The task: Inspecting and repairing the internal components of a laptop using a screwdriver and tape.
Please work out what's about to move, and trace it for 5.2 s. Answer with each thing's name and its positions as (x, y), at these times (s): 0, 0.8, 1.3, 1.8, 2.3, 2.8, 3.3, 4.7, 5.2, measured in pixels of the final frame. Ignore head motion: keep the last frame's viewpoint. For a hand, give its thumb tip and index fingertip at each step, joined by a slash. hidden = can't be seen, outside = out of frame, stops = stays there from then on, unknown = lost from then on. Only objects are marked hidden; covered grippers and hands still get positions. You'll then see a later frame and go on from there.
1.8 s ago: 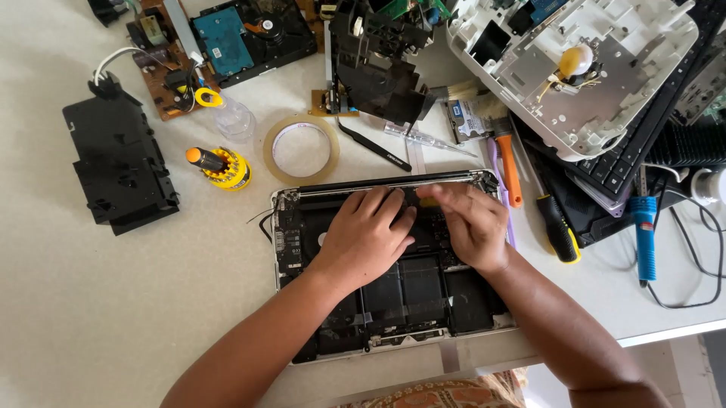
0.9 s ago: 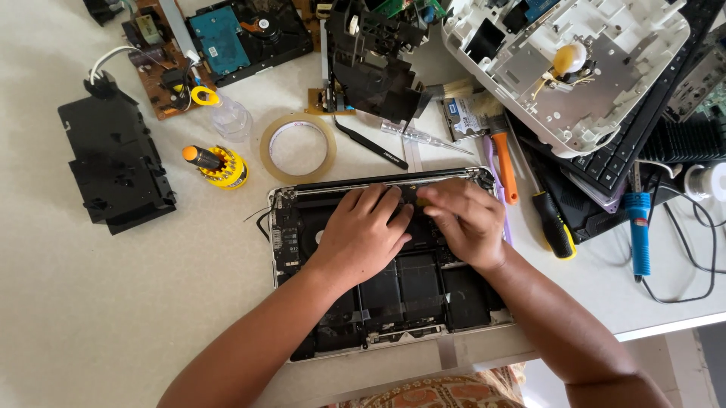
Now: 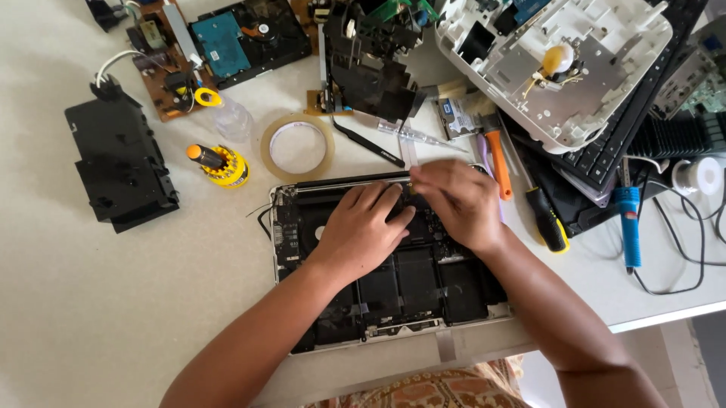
small yellow screwdriver: (416, 189) (413, 192) (417, 191) (415, 192) (412, 193) hidden hidden (493, 174) (513, 172)
right hand: (411, 186)/(409, 171) (415, 193)/(409, 181) (420, 190)/(420, 177) (414, 195)/(404, 184) (418, 190)/(407, 179) (404, 206)/(396, 193) (406, 201)/(406, 183) (516, 169)/(515, 153) (516, 174)/(528, 155)

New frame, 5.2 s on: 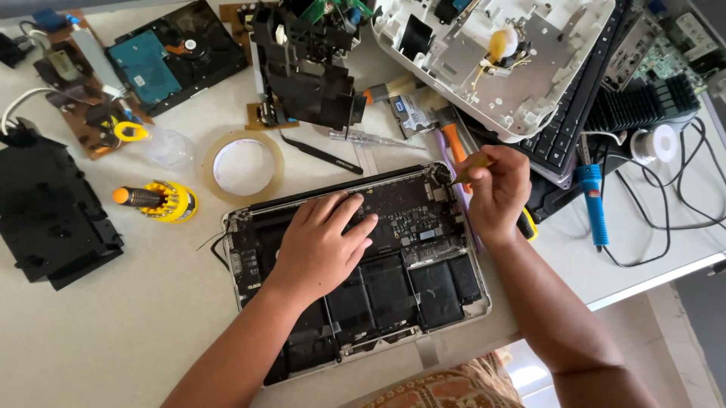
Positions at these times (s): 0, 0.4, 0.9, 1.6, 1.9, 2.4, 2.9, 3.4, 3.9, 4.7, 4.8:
small yellow screwdriver: (471, 169) (463, 174) (453, 179) (439, 183) (448, 180) (402, 192) (392, 178) (380, 180) (383, 180) (478, 182) (487, 172)
right hand: (473, 172)/(484, 149) (462, 177)/(477, 155) (455, 185)/(464, 165) (433, 188)/(442, 168) (454, 183)/(464, 159) (402, 189)/(416, 170) (390, 177)/(399, 161) (389, 176)/(386, 162) (387, 180)/(387, 152) (493, 185)/(503, 158) (506, 173)/(513, 147)

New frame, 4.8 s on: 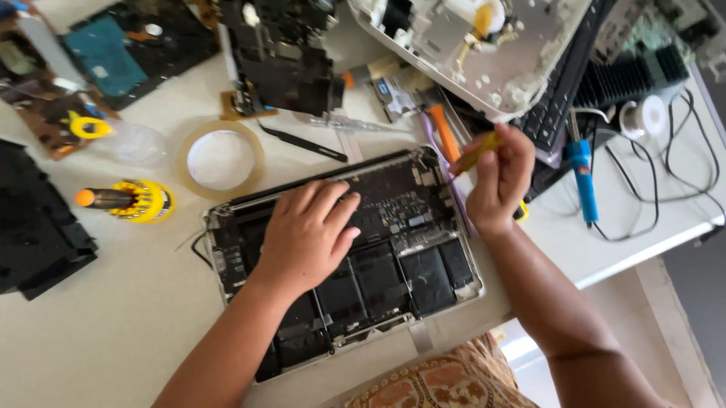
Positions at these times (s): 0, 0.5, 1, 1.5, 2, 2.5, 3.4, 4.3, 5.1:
small yellow screwdriver: (474, 154) (457, 168) (454, 171) (456, 160) (458, 169) (460, 177) (460, 176) (443, 184) (438, 186)
right hand: (494, 155)/(500, 127) (470, 164)/(465, 143) (465, 171)/(460, 154) (461, 147)/(465, 125) (446, 170)/(444, 160) (442, 196)/(441, 182) (441, 199)/(443, 183) (460, 175)/(431, 178) (442, 188)/(426, 189)

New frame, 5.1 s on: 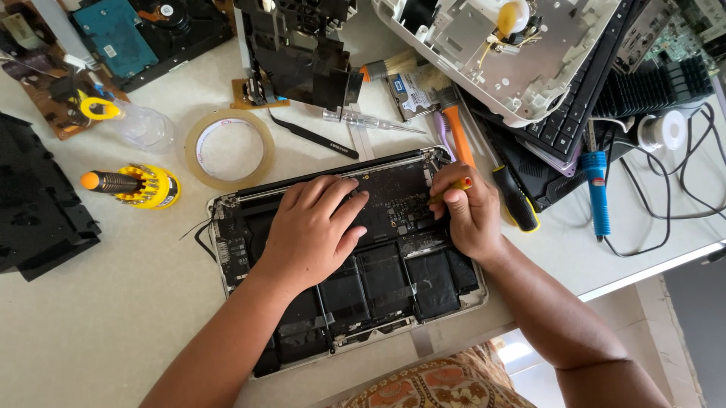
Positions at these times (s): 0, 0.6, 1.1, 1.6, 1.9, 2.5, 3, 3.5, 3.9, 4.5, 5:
small yellow screwdriver: (450, 190) (446, 197) (435, 210) (435, 206) (430, 202) (403, 168) (401, 172) (403, 175) (398, 182) (371, 175) (364, 184)
right hand: (455, 193)/(437, 193) (434, 205)/(422, 186) (427, 226)/(428, 217) (441, 208)/(439, 202) (423, 207)/(427, 192) (411, 162)/(414, 150) (405, 169)/(410, 155) (408, 171)/(413, 157) (403, 174)/(409, 161) (385, 163)/(389, 149) (396, 140)/(384, 128)

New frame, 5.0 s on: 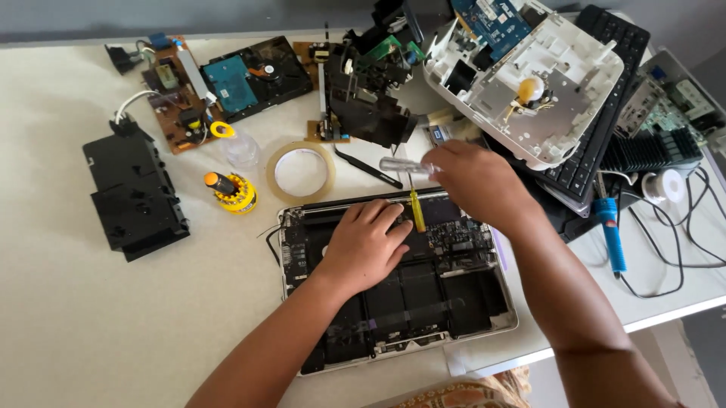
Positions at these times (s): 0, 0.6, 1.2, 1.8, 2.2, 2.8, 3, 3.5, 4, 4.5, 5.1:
small yellow screwdriver: (416, 209) (416, 209) (416, 209) (416, 209) (416, 209) (416, 209) (416, 209) (416, 209) (419, 197) (442, 202) (432, 204)
clear tester screwdriver: (411, 167) (446, 171) (438, 182) (430, 184) (415, 201) (452, 193) (454, 184) (445, 177) (436, 170) stops
left hand: (405, 246)/(407, 225) (406, 244)/(411, 227) (402, 238)/(406, 231) (401, 237)/(405, 230) (401, 237)/(403, 232) (401, 239)/(405, 232) (402, 239)/(404, 232) (394, 231)/(392, 206) (395, 236)/(398, 217) (403, 241)/(403, 225) (400, 241)/(402, 226)
right hand: (439, 173)/(429, 163) (445, 177)/(435, 177) (412, 200)/(428, 191) (404, 201)/(423, 194) (402, 212)/(407, 197) (421, 202)/(416, 211) (423, 193)/(417, 187) (440, 184)/(444, 163) (425, 203)/(431, 177) (425, 204)/(429, 194) (419, 210)/(422, 199)

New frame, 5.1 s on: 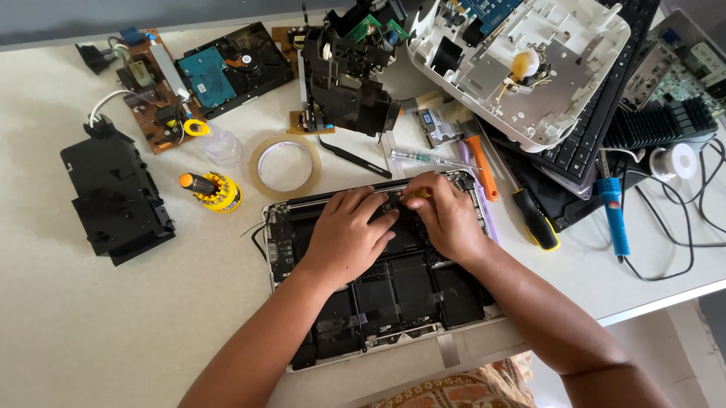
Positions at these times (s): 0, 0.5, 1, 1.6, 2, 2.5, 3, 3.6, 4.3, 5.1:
small yellow screwdriver: (420, 194) (422, 194) (413, 202) (408, 204) (417, 191) (385, 154) stops
opened laptop: (381, 270) (381, 270) (381, 270) (381, 270) (381, 270) (381, 270) (381, 270) (381, 270) (381, 270) (402, 282)
left hand: (391, 232)/(392, 216) (390, 231)/(393, 214) (391, 230)/(393, 216) (392, 229)/(394, 214) (393, 228)/(397, 213) (393, 226)/(396, 210) (390, 225)/(393, 201) (393, 203)/(393, 203) (348, 169)/(346, 174) (326, 217)/(322, 240)
right hand: (407, 200)/(410, 188) (415, 198)/(412, 188) (401, 213)/(402, 189) (416, 211)/(408, 209) (430, 189)/(441, 183) (499, 203)/(497, 195) (506, 233)/(488, 214) (495, 233)/(485, 210) (497, 231)/(485, 208) (507, 241)/(498, 223)

